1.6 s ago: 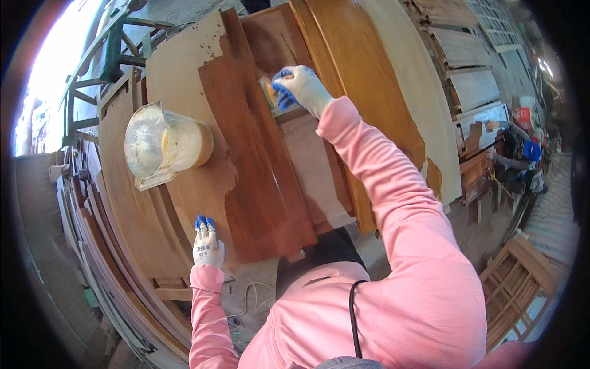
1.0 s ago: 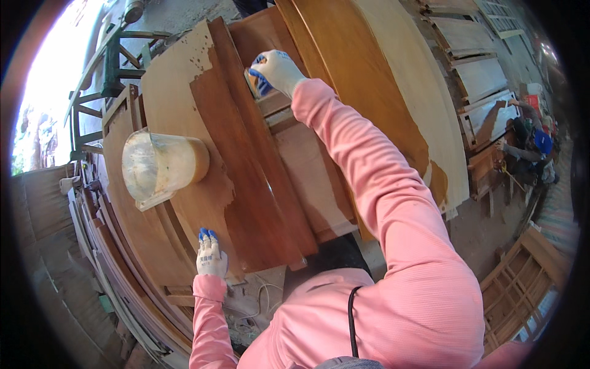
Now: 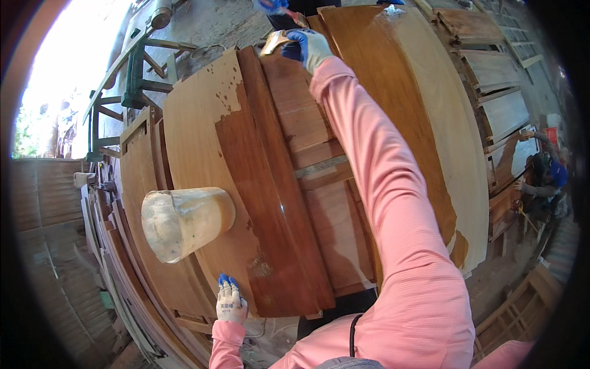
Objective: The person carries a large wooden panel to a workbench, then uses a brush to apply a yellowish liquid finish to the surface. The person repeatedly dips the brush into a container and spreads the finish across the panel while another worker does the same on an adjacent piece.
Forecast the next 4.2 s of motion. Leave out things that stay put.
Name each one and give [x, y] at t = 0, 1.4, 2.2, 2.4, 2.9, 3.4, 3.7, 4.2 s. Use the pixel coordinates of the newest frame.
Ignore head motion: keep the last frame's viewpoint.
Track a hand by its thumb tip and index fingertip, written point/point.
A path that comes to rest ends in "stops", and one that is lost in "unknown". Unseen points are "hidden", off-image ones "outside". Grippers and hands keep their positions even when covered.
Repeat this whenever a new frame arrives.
wooden-handled paintbrush: [277, 40] [278, 111] [306, 225] [283, 230] [275, 285] [243, 320] [251, 296] [255, 290]
right hand: [287, 33]/[284, 32] [298, 84]/[296, 98] [309, 222]/[314, 218] [270, 209]/[285, 206] [276, 300]/[280, 298] [246, 322]/[248, 318] [244, 298]/[254, 294] [254, 296]/[259, 291]

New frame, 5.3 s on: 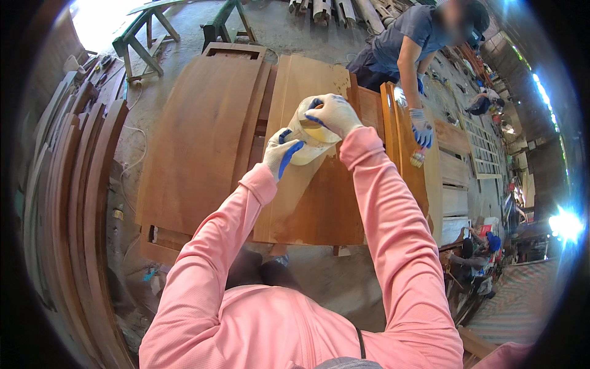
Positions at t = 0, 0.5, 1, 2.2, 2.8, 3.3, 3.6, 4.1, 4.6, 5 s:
wooden-handled paintbrush: [313, 125] [303, 108] [326, 168] [294, 141] [296, 167] [309, 194] [283, 228] [275, 239] [291, 240] [278, 238]
translucent plastic pitcher of yellow finish: [312, 132] [265, 110] [261, 119] [252, 119] [237, 138] [247, 149] [264, 149] [275, 148] [315, 160] [360, 174]
left hand: [302, 141]/[298, 132] [250, 126]/[248, 116] [239, 130]/[236, 124] [226, 133]/[225, 128] [209, 156]/[209, 149] [217, 164]/[218, 156] [232, 161]/[234, 153] [240, 156]/[241, 146] [287, 156]/[289, 147] [338, 168]/[340, 160]
right hand: [309, 112]/[313, 109] [341, 103]/[331, 107] [344, 163]/[341, 166] [299, 147]/[298, 142] [301, 187]/[300, 175] [310, 215]/[308, 202] [297, 243]/[296, 237] [281, 259]/[285, 251] [298, 256]/[301, 250] [286, 253]/[289, 247]

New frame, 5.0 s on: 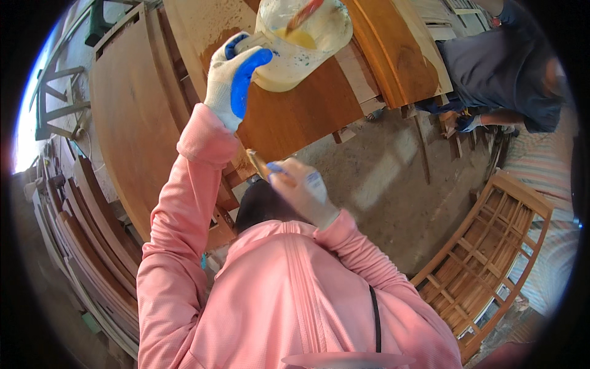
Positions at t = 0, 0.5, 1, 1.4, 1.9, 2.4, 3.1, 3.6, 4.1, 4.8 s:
wooden-handled paintbrush: [260, 166] [263, 164] [251, 153] [239, 141] [182, 99] [259, 58] [189, 81] [188, 82] [195, 83] [229, 160]
translucent plastic pitcher of yellow finish: [300, 39] [338, 42] [304, 23] [203, 45] [183, 105] [170, 101] [121, 140] [115, 153] [120, 155] [126, 161]
left hand: [267, 49]/[264, 40] [314, 44]/[310, 33] [279, 17]/[280, 7] [179, 74]/[177, 63] [168, 133]/[162, 128] [154, 136]/[149, 131] [115, 178]/[113, 172] [109, 190]/[104, 181] [111, 193]/[107, 183] [114, 196]/[110, 187]
right hand: [278, 177]/[278, 168] [260, 164]/[261, 156] [238, 155]/[245, 153] [254, 145]/[253, 138] [176, 87]/[177, 80] [300, 29]/[292, 33] [200, 87]/[196, 83] [199, 84]/[196, 80] [200, 87]/[200, 80] [231, 162]/[233, 156]

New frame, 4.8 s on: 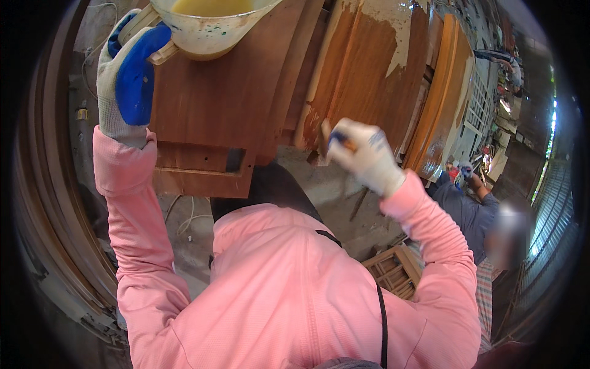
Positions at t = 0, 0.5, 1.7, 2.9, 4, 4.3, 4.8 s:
wooden-handled paintbrush: [332, 137] [334, 123] [300, 105] [315, 62] outside [338, 1] [334, 13]
translucent plastic pitcher of yellow finish: [212, 18] [223, 22] [281, 31] outside outside outside outside
left hand: [142, 45]/[146, 27] [143, 43]/[148, 21] [252, 70]/[237, 40] [218, 54]/[203, 42] [200, 45]/[190, 45] [202, 52]/[192, 47] [202, 54]/[191, 51]
right hand: [336, 141]/[339, 136] [343, 139]/[344, 132] [293, 122]/[298, 108] [313, 58]/[316, 46] outside outside outside

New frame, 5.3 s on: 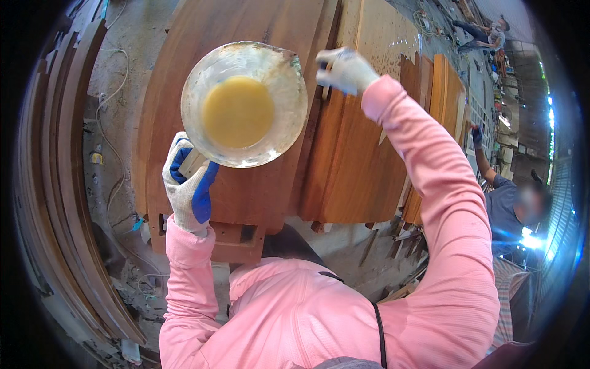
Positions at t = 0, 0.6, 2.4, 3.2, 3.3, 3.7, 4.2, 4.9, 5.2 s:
wooden-handled paintbrush: [326, 81] [341, 41] [374, 98] [392, 150] [412, 102] [385, 174] [363, 184] [367, 72] [346, 96]
translucent plastic pitcher of yellow finish: [243, 105] [244, 106] [225, 117] [203, 103] [202, 102] [195, 104] [194, 103] [220, 103] [234, 106]
left hand: [216, 155]/[207, 156] [218, 157]/[208, 156] [200, 171]/[186, 143] [170, 160]/[168, 144] [171, 159]/[173, 145] [167, 163]/[167, 150] [161, 157]/[161, 143] [196, 156]/[190, 138] [211, 157]/[204, 146]
right hand: [318, 76]/[319, 68] [331, 48]/[337, 45] [384, 115]/[376, 97] [408, 153]/[407, 147] [416, 117]/[415, 111] [403, 176]/[402, 168] [376, 180]/[376, 172] [374, 63]/[374, 61] [345, 68]/[343, 65]

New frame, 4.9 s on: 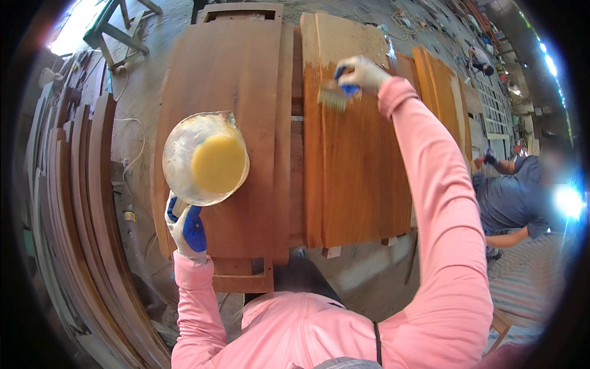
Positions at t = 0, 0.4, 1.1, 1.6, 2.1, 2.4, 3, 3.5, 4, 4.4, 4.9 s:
wooden-handled paintbrush: [335, 93] [322, 122] [341, 165] [376, 241] [299, 298] [294, 303] [251, 250] [247, 255] [257, 250] [266, 246] [264, 226]
translucent plastic pitcher of yellow finish: [206, 158] [213, 158] [218, 151] [257, 217] [296, 297] [249, 297] [169, 224] [315, 149] [395, 165] [402, 160] [402, 160]
left hand: [195, 202]/[188, 189] [204, 201]/[197, 193] [210, 190]/[200, 190] [232, 241]/[222, 243] [271, 305]/[263, 306] [231, 306]/[220, 303] [153, 239]/[149, 234] [288, 136]/[299, 124] [384, 160]/[385, 154] [374, 162]/[369, 137] [203, 244]/[191, 218]
right hand: [337, 82]/[338, 81] [312, 97]/[312, 95] [356, 165]/[353, 162] [397, 259]/[397, 247] [302, 299]/[301, 288] [345, 304]/[337, 292] [261, 241]/[258, 232] [256, 260]/[254, 250] [263, 256]/[264, 250] [266, 255]/[266, 243] [275, 238]/[265, 228]

